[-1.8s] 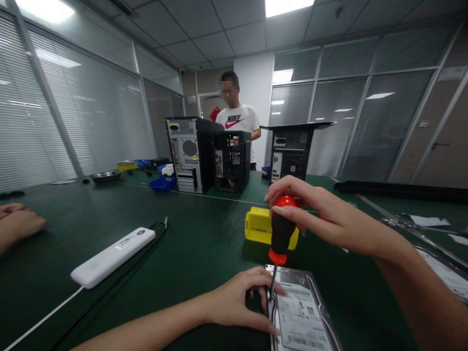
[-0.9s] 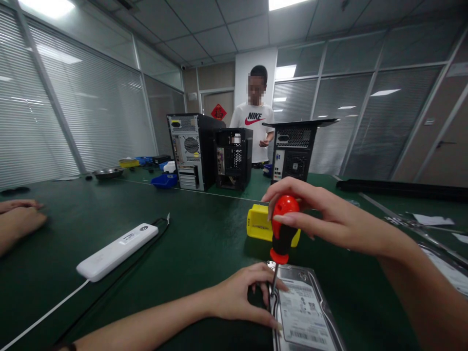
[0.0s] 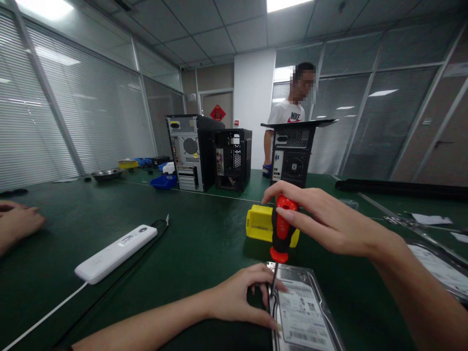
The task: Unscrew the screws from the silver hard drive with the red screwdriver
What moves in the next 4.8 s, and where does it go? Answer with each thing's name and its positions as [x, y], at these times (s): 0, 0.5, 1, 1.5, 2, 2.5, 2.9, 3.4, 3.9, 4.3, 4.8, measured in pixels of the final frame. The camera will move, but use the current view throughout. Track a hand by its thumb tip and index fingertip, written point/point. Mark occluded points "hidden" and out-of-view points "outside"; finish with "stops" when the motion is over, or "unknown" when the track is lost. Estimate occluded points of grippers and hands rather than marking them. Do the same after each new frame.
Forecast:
right hand: [275, 211]/[266, 209] [274, 213]/[270, 207] [276, 209]/[257, 201] [281, 207]/[269, 209] [279, 208]/[259, 193] [280, 211]/[271, 204] [277, 219]/[278, 212] [282, 210]/[264, 202] [282, 216]/[272, 204] [278, 214]/[271, 199] [281, 213]/[274, 205]

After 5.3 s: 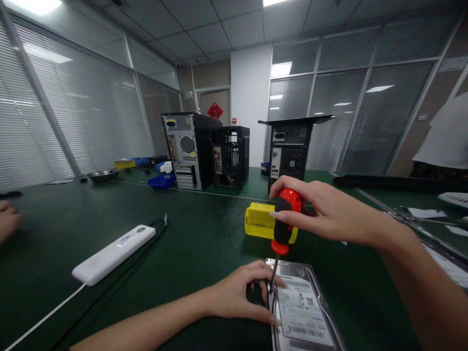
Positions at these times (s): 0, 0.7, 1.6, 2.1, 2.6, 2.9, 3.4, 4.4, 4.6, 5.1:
right hand: [273, 216]/[273, 202] [270, 212]/[270, 197] [274, 209]/[265, 197] [271, 218]/[258, 196] [279, 206]/[268, 195] [281, 209]/[279, 202] [278, 203]/[269, 197] [275, 209]/[264, 202] [276, 205]/[268, 206] [274, 213]/[263, 197]

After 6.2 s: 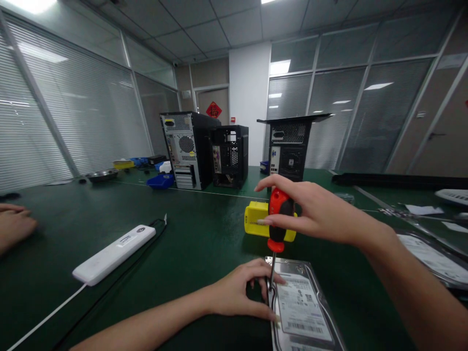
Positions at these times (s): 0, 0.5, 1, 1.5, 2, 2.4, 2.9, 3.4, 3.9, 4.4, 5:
red and black screwdriver: [278, 225] [278, 224] [277, 229] [277, 230] [279, 229] [283, 229] [282, 226] [287, 228] [286, 230] [285, 227] [277, 223]
left hand: [280, 337]/[287, 288] [280, 338]/[287, 287] [283, 337]/[287, 288] [284, 339]/[288, 288] [283, 339]/[288, 288] [283, 338]/[288, 288] [282, 338]/[287, 288] [283, 337]/[288, 288] outside/[276, 247] outside/[286, 254] outside/[277, 245]
right hand: [261, 223]/[257, 194] [264, 224]/[258, 196] [263, 231]/[253, 202] [266, 215]/[258, 211] [273, 210]/[258, 205] [268, 215]/[271, 212] [272, 222]/[265, 203] [279, 213]/[264, 193] [281, 214]/[263, 201] [278, 210]/[262, 202] [271, 208]/[256, 197]

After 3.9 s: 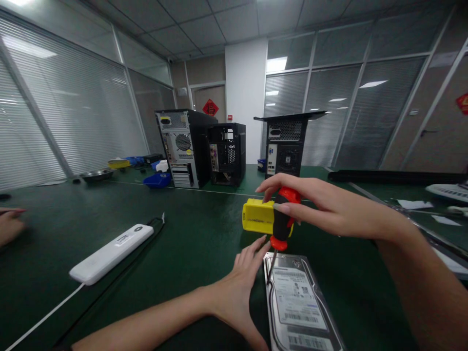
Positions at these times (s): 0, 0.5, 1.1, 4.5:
red and black screwdriver: [282, 224] [282, 221] [274, 218] [272, 216]
left hand: outside/[273, 242] outside/[283, 249] outside/[274, 240] [233, 306]/[238, 290]
right hand: [277, 208]/[260, 197] [275, 205]/[260, 197] [268, 203]/[253, 193] [260, 203]/[258, 193]

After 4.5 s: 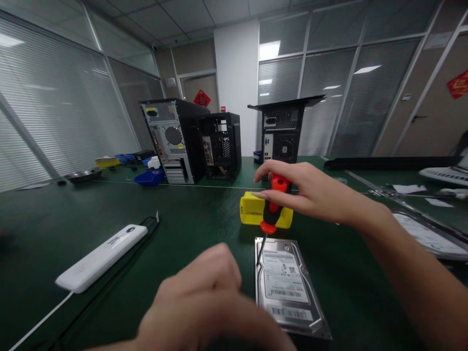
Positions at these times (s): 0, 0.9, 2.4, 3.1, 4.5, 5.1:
left hand: [232, 311]/[237, 292] [259, 279]/[259, 258] stops
right hand: [258, 197]/[256, 186] [261, 196]/[249, 180] [256, 201]/[244, 174] [252, 200]/[246, 183] [254, 200]/[243, 168] [251, 208]/[244, 188]

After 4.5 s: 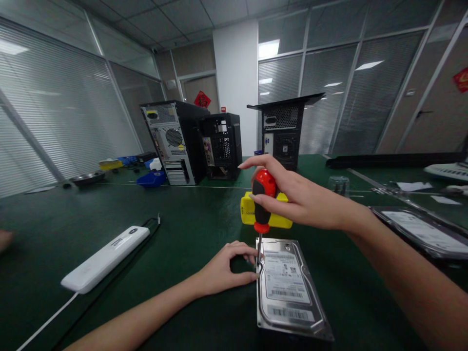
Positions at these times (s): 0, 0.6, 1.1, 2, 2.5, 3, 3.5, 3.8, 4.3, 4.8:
right hand: [253, 201]/[241, 169] [249, 209]/[242, 188] [249, 200]/[248, 190] [256, 193]/[247, 176] stops

